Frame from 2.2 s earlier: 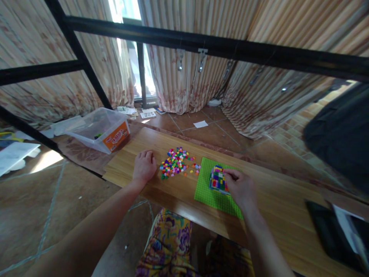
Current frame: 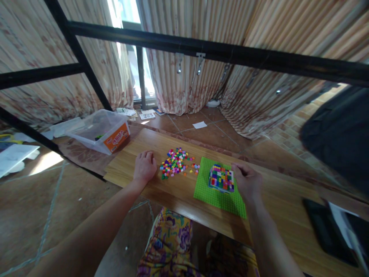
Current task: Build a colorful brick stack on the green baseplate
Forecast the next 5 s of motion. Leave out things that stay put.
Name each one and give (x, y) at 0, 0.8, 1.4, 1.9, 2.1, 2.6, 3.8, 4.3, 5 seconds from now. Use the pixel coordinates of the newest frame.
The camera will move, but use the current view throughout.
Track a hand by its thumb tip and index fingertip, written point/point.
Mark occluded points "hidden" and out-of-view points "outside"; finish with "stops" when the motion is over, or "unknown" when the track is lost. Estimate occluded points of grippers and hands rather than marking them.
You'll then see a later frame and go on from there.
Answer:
small lilac brick: hidden hidden hidden hidden hidden (182, 181) (230, 167) (220, 165) (219, 166)
right hand: (234, 166)/(229, 166) (219, 167)/(218, 168) (217, 170)/(217, 168) (217, 169)/(216, 168) (217, 170)/(219, 166) (184, 184)/(180, 182) (230, 167)/(228, 168) (220, 164)/(218, 166) (221, 166)/(219, 164)

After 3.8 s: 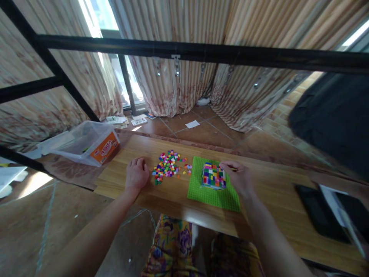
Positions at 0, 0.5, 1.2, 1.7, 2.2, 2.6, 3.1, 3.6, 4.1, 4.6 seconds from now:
small lilac brick: (221, 164) (212, 163) (211, 164) hidden hidden hidden hidden hidden hidden hidden
small pink brick: hidden hidden hidden hidden hidden hidden (170, 181) (204, 178) (212, 165) (211, 165)
right hand: (221, 164)/(219, 165) (211, 163)/(211, 164) (212, 164)/(211, 163) (205, 171)/(201, 170) (167, 176)/(167, 176) (170, 177)/(170, 179) (170, 181)/(170, 183) (206, 177)/(205, 177) (214, 166)/(210, 168) (212, 166)/(210, 168)

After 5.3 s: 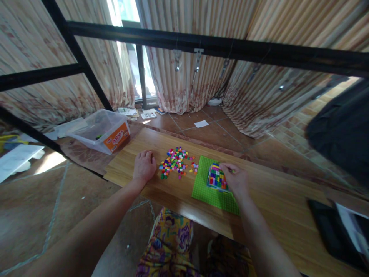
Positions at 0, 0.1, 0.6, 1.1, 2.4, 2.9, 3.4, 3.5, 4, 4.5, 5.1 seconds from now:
small purple brick: hidden hidden hidden hidden (223, 176) (206, 183) (188, 183) (186, 183) (188, 171) (193, 168) (222, 170)
right hand: (221, 165)/(218, 167) (221, 165)/(218, 167) (235, 164)/(230, 165) (188, 178)/(183, 177) (223, 175)/(222, 174) (209, 182)/(210, 175) (189, 182)/(189, 181) (188, 181)/(188, 181) (187, 170)/(188, 169) (193, 172)/(192, 171) (224, 170)/(222, 171)

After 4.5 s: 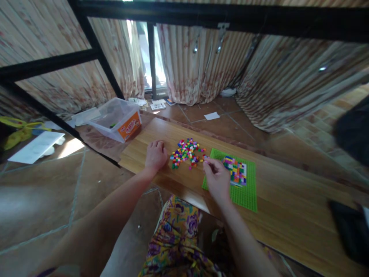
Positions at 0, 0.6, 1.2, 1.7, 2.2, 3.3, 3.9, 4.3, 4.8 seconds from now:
small purple brick: (205, 159) (236, 162) (233, 162) (232, 162) hidden hidden hidden hidden hidden
small light pink brick: hidden hidden hidden hidden hidden hidden (222, 162) (237, 159) (232, 158)
right hand: (205, 163)/(203, 162) (238, 163)/(235, 164) (233, 162)/(234, 163) (234, 159)/(232, 164) (248, 164)/(244, 164) (184, 159)/(182, 160) (225, 164)/(222, 163) (239, 159)/(234, 160) (236, 157)/(230, 159)

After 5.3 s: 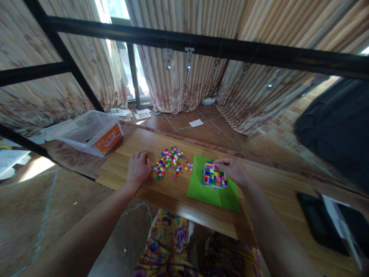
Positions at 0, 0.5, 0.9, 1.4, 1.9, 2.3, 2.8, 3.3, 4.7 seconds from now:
small light pink brick: hidden hidden hidden hidden (189, 168) (189, 168) (222, 168) (219, 166) hidden
right hand: (215, 164)/(212, 165) (217, 163)/(214, 161) (213, 185)/(216, 164) (214, 173)/(212, 161) (192, 171)/(189, 175) (191, 170)/(188, 174) (225, 168)/(222, 169) (220, 166)/(220, 167) (228, 164)/(228, 162)

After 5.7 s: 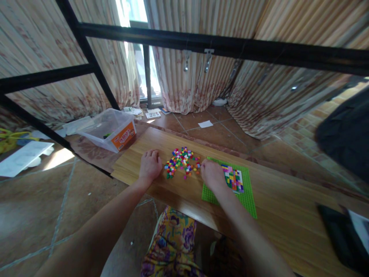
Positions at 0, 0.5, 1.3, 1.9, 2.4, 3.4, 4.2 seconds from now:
small pink brick: (201, 166) (240, 172) (232, 171) (231, 169) (229, 168) hidden hidden
small toy brick: hidden hidden hidden hidden hidden (197, 173) (247, 170)
right hand: (204, 166)/(202, 168) (241, 173)/(236, 171) (232, 169)/(230, 171) (232, 168)/(233, 168) (231, 168)/(229, 169) (199, 174)/(195, 172) (247, 170)/(243, 171)

